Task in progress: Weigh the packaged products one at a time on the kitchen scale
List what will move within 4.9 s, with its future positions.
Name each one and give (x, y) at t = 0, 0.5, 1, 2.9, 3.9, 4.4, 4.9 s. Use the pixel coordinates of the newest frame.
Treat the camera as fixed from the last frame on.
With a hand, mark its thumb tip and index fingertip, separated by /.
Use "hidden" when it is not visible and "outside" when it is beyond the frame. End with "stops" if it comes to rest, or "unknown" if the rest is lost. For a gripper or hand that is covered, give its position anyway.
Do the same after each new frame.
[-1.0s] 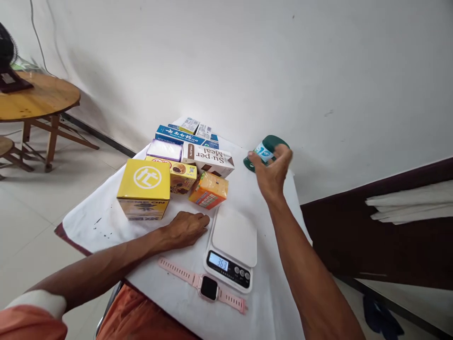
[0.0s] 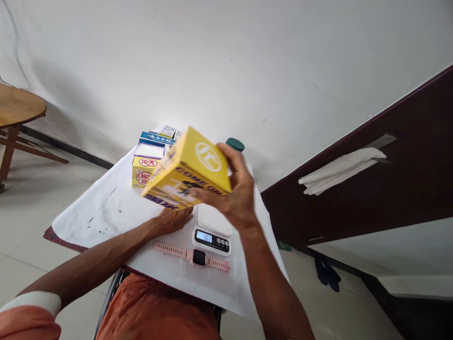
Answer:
yellow COME ON box: (190, 172) (237, 204) (235, 205) hidden (248, 160) stops
small orange pack: (192, 181) (192, 181) (192, 181) (192, 181) (214, 177) (230, 208) (229, 209)
right hand: (191, 192)/(213, 146) (239, 211)/(256, 185) (251, 218)/(271, 184) unknown

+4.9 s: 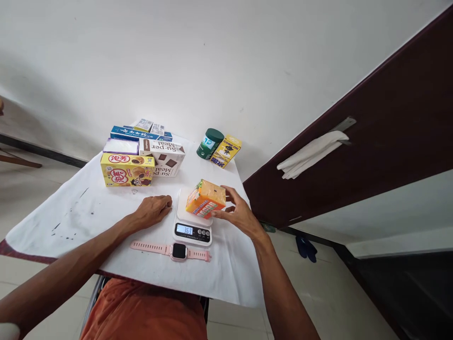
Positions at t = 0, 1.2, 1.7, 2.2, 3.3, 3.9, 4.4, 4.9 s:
small orange pack: (206, 199) (196, 138) stops
yellow cream puff box: (127, 170) (127, 170) (127, 170) (125, 175) (206, 200) (207, 200) (201, 171) (198, 151)
right hand: (210, 211)/(217, 187) (187, 144)/(201, 145) (179, 136)/(186, 136) (136, 178)/(137, 163) (213, 206)/(220, 197) (214, 216)/(216, 206) unknown

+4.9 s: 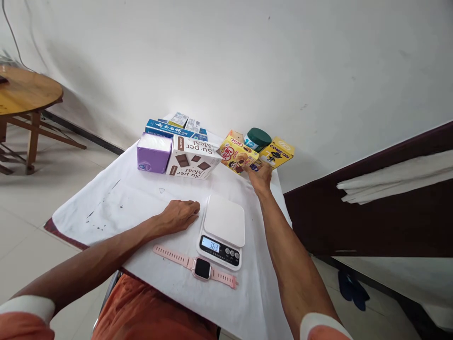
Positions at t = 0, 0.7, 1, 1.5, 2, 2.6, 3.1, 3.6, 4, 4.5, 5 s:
white Super Meal box: (193, 159) (190, 160) (190, 161) (251, 190) (253, 215) (261, 208) (283, 179) (279, 176) (274, 174) stops
purple tissue pack: (154, 153) (154, 153) (154, 153) (154, 153) (154, 153) (154, 153) (154, 153) (154, 153) (154, 153) (152, 158) (201, 163)
right hand: (241, 162)/(255, 159) (200, 166)/(202, 141) (200, 167)/(203, 147) (259, 202)/(272, 170) (266, 232)/(279, 192) (268, 226)/(271, 212) (280, 191)/(289, 188) unknown

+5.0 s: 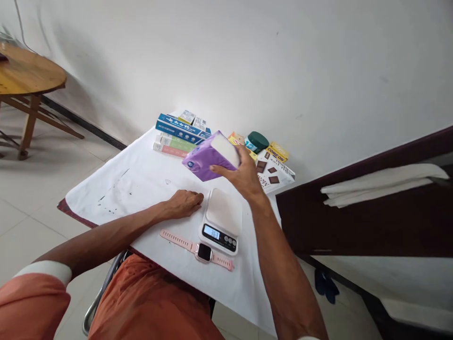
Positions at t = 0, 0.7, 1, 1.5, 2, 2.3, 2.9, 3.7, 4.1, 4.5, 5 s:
purple tissue pack: (211, 157) (241, 209) (241, 208) (258, 141) (246, 136) stops
blue toothpaste box: (183, 129) (183, 129) (183, 129) (183, 129) (183, 129) (183, 129) (177, 128) (227, 187) (229, 206) (237, 211) (235, 206)
left hand: (197, 205)/(198, 206) (197, 204)/(197, 205) (197, 204)/(197, 205) (197, 205)/(197, 205) (197, 206)/(198, 206) (197, 207)/(198, 206) (197, 207)/(198, 206) (197, 205)/(197, 205) (194, 201)/(195, 203) (192, 200)/(195, 202) (190, 195)/(192, 196)
right hand: (207, 167)/(223, 150) (245, 228)/(264, 202) (237, 227)/(245, 213) (263, 142)/(263, 150) (260, 129)/(255, 137) (234, 131)/(242, 129) (180, 136)/(187, 127) (232, 199)/(239, 185) (233, 219)/(239, 207) (246, 218)/(256, 196) (236, 217)/(237, 202)

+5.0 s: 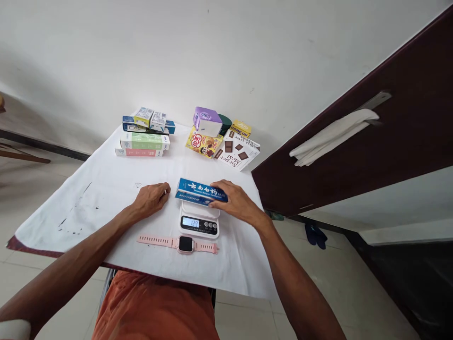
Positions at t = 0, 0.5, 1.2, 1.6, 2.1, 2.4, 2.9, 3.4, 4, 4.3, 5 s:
blue toothpaste box: (203, 193) (214, 160) (209, 163) stops
light green and white box: (144, 141) (144, 141) (138, 142) (138, 146) (204, 185) (203, 198) (203, 198) (215, 167) (212, 153) (218, 156) (218, 156)
right hand: (210, 202)/(208, 188) (217, 167)/(218, 159) (148, 152)/(148, 140) (152, 156)/(151, 144) (210, 196)/(210, 181) (211, 208)/(209, 193) (210, 207)/(209, 187) (218, 177)/(220, 163) (211, 157)/(213, 148) (155, 155)/(155, 146) (143, 159)/(147, 148)

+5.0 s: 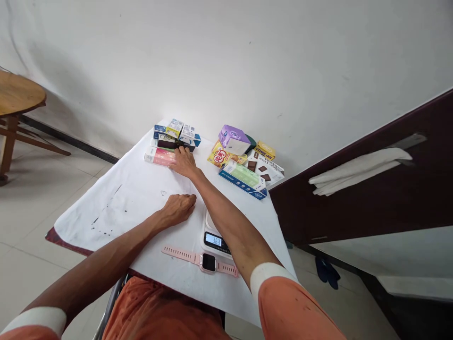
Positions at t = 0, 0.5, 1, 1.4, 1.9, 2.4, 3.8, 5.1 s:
pink and white box: (163, 157) (169, 161) (222, 206) (229, 213) (226, 210) (243, 164) (249, 167) (249, 167)
small white printed carton: (188, 133) (188, 133) (188, 133) (188, 133) (188, 133) (188, 133) (187, 133) (232, 217)
right hand: (169, 166)/(173, 156) (174, 171)/(175, 161) (227, 219)/(225, 201) (236, 219)/(236, 197) (231, 218)/(229, 206) (245, 171)/(247, 165) (175, 144)/(183, 127) (238, 217)/(244, 191)

